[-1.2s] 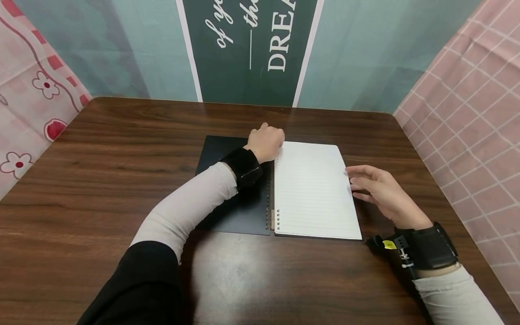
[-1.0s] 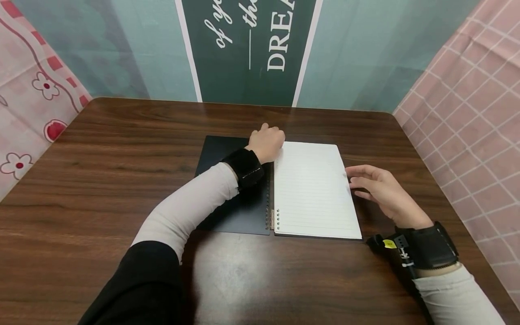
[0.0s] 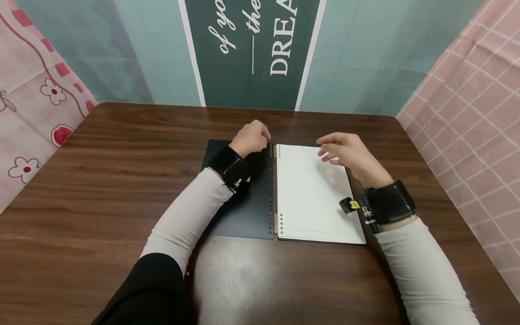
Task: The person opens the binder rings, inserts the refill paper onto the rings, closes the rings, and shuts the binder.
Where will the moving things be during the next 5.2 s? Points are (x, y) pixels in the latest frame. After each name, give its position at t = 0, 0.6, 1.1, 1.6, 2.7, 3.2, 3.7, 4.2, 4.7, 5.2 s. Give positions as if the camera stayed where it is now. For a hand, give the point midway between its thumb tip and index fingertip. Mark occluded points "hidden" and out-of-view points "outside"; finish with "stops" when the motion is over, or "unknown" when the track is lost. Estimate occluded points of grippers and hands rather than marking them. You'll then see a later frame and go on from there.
left hand: (273, 139) (271, 144) (272, 144) (274, 143) (274, 148) (274, 157) stops
right hand: (327, 143) (289, 143) (286, 147) (286, 145) (287, 149) (286, 157) stops

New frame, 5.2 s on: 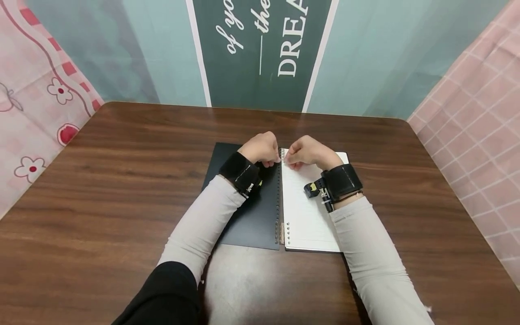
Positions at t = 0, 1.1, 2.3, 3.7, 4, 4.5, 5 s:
left hand: (282, 162) (274, 215) (275, 222) (279, 237) (282, 240) (258, 223) (211, 212)
right hand: (293, 162) (314, 193) (301, 227) (299, 238) (297, 239) (306, 231) (342, 203)

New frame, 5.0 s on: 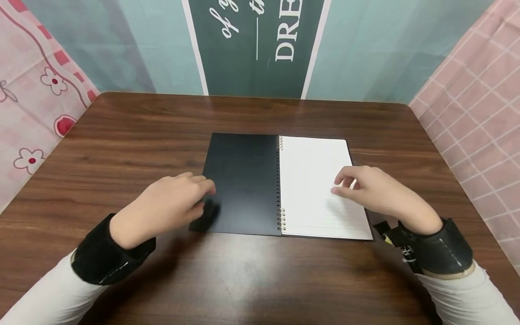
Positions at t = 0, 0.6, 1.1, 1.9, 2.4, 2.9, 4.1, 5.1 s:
left hand: (209, 201) (206, 214) (206, 215) (210, 213) (218, 213) (215, 212) (198, 206) (210, 200)
right hand: (340, 190) (358, 169) (356, 162) (350, 173) stops

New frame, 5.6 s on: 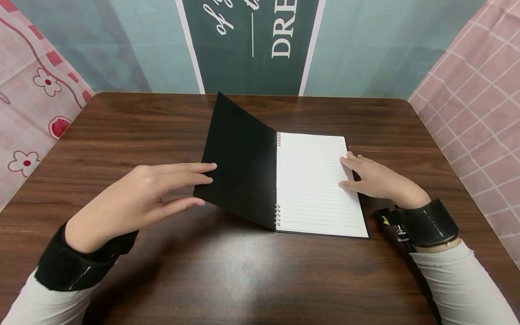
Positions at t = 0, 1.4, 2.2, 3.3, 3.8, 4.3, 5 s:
black ring binder: (277, 177) (289, 177) (296, 176) (303, 175) stops
left hand: (209, 196) (242, 193) (263, 185) (286, 187) (297, 190) (305, 191) (307, 189)

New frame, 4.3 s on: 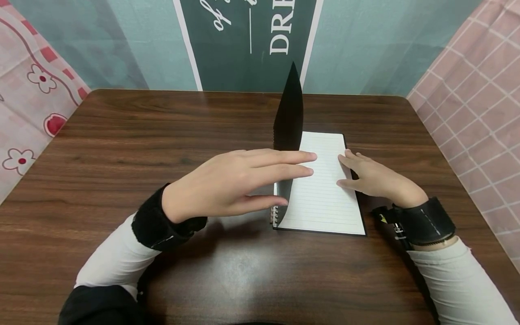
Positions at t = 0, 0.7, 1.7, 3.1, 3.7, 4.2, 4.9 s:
black ring binder: (305, 173) (303, 173) (306, 173) (309, 169) (310, 168) (313, 167) (314, 166)
left hand: (302, 189) (305, 187) (311, 186) (329, 189) (336, 192) (342, 192) (351, 195)

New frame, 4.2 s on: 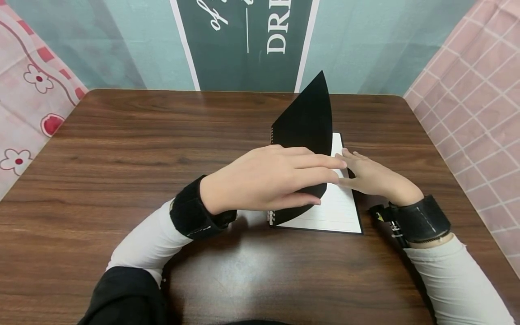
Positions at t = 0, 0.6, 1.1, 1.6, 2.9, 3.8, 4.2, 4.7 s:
black ring binder: (308, 166) (310, 165) (313, 165) (316, 167) (318, 173) (315, 177) stops
left hand: (336, 191) (346, 194) (351, 197) (359, 202) (368, 214) (366, 224) (365, 229) (364, 236)

